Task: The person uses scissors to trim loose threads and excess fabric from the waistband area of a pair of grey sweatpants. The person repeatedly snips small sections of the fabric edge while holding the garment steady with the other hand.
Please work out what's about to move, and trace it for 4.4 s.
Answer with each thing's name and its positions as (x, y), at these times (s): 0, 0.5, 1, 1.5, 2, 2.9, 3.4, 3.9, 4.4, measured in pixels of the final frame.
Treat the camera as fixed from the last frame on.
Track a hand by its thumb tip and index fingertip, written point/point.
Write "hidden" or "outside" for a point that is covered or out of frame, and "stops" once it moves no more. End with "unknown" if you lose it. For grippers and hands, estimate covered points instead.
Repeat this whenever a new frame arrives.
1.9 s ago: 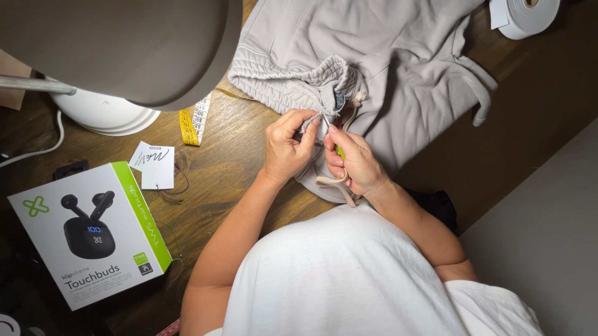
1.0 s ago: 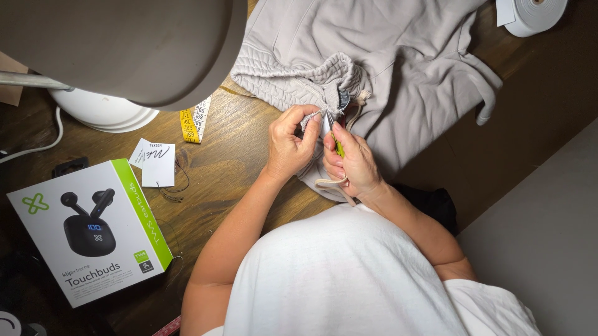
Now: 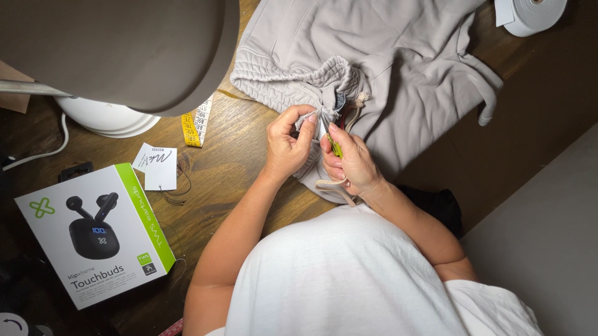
yellow-green thread snips: (334, 141) (332, 139) (333, 141) (333, 140) (335, 137) (338, 126) (338, 119) (324, 146) (324, 146)
right hand: (331, 123)/(325, 149) (331, 120)/(325, 147) (332, 123)/(324, 149) (330, 120)/(324, 146) (336, 117)/(327, 143) (326, 115)/(326, 118) (325, 113)/(328, 114) (334, 133)/(314, 148) (333, 129)/(316, 148)

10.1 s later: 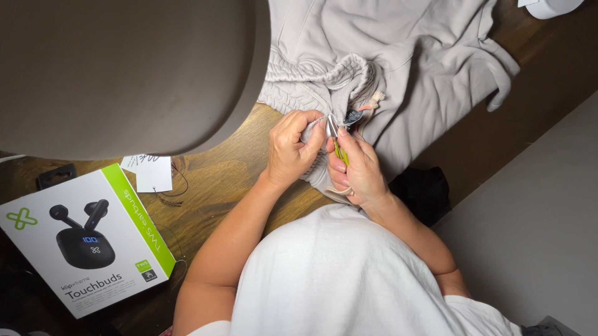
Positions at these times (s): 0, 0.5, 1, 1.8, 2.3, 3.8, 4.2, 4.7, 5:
yellow-green thread snips: (338, 145) (338, 146) (336, 144) (336, 145) (336, 143) (360, 125) (355, 113) (373, 126) (337, 148)
grey sweatpants: (381, 70) (380, 70) (381, 69) (380, 70) (380, 69) (394, 72) (388, 72) (388, 76) (383, 75)
right hand: (342, 128)/(327, 148) (342, 130)/(328, 149) (340, 127)/(326, 144) (342, 126)/(325, 144) (340, 124)/(327, 144) (352, 118)/(356, 111) (337, 117)/(337, 112) (357, 123)/(360, 114) (347, 131)/(324, 146)

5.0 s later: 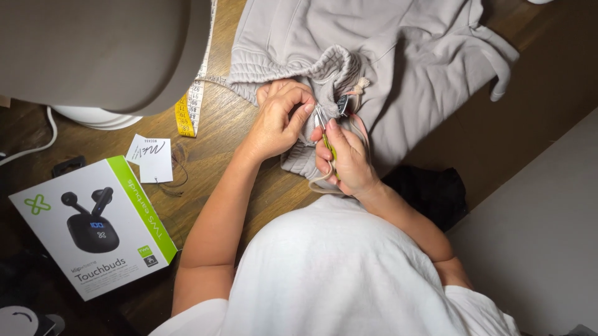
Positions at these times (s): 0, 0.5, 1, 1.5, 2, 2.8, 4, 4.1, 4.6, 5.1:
yellow-green thread snips: (326, 136) (324, 137) (326, 136) (325, 135) (328, 136) (327, 138) (351, 121) (355, 138) (343, 143) (337, 150)
left hand: (314, 105)/(309, 110) (312, 107)/(307, 112) (311, 106)/(306, 112) (310, 108)/(307, 113) (312, 109)/(309, 114) (289, 123)/(299, 150) (313, 135)/(309, 124) (317, 137)/(313, 131) (316, 137)/(313, 128) (314, 133)/(313, 125)
right hand: (334, 118)/(313, 136) (327, 118)/(314, 138) (327, 118)/(315, 137) (326, 118)/(315, 138) (329, 118)/(317, 139) (326, 119)/(317, 142) (338, 125)/(335, 118) (343, 132)/(338, 145) (331, 140)/(334, 155) (346, 136)/(327, 155)

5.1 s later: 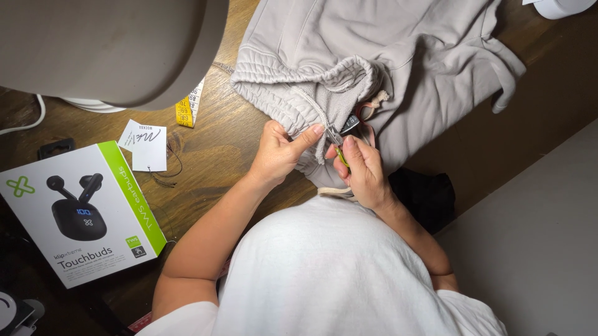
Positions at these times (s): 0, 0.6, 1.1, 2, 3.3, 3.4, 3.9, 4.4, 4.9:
yellow-green thread snips: (340, 151) (340, 150) (340, 150) (340, 157) (338, 158) (338, 157) (343, 159) (330, 160) (329, 158)
right hand: (351, 138)/(329, 156) (351, 139)/(331, 158) (350, 139)/(332, 158) (340, 135)/(330, 160) (337, 135)/(327, 161) (337, 135)/(329, 162) (347, 131)/(327, 160) (331, 135)/(317, 162) (329, 135)/(324, 165)

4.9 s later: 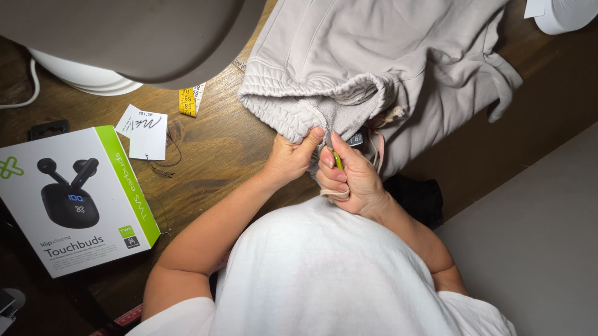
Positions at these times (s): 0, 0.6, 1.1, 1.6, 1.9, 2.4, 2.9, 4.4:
yellow-green thread snips: (335, 155) (342, 161) (337, 155) (364, 142) (348, 134) (353, 130) (347, 133) (376, 144)
left hand: (316, 131)/(318, 124) (319, 136)/(322, 126) (319, 139)/(324, 131) (315, 127)/(320, 138) (317, 138)/(276, 147) (322, 138)/(318, 127) stops
right hand: (336, 132)/(329, 162) (345, 133)/(330, 164) (339, 130)/(332, 163) (333, 145)/(354, 116) (336, 132)/(338, 123) (326, 136)/(338, 118) (333, 127)/(336, 126) (367, 139)/(352, 133)

